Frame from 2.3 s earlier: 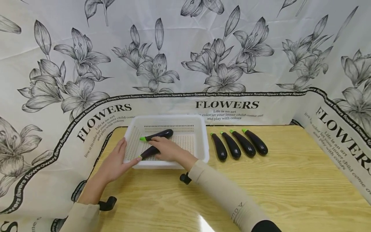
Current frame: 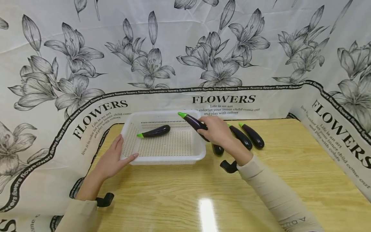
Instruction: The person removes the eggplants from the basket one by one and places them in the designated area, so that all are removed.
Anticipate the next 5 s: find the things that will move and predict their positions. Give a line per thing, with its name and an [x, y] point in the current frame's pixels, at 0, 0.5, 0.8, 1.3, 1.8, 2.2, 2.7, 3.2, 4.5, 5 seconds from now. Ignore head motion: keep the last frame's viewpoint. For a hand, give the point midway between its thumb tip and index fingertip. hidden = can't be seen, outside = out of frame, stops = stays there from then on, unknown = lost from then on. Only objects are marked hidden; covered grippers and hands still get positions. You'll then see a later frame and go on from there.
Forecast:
dark purple eggplant with green stem: [196, 124] [222, 130] [237, 128] [257, 127] [264, 130] [263, 131] [262, 133] [266, 135] stops
right hand: [203, 127] [229, 132] [244, 130] [264, 128] [271, 129] [270, 130] [270, 130] [276, 132] [195, 124] [174, 128]

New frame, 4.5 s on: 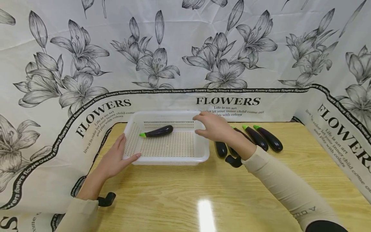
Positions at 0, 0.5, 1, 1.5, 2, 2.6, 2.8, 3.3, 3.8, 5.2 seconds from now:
dark purple eggplant with green stem: [159, 132] [159, 132] [157, 133] [163, 134] [164, 129] [174, 124] [177, 123] [187, 124] [203, 129] [266, 126]
right hand: [200, 126] [178, 129] [171, 132] [176, 139] [178, 133] [188, 129] [189, 128] [199, 125] [216, 131] [277, 127]

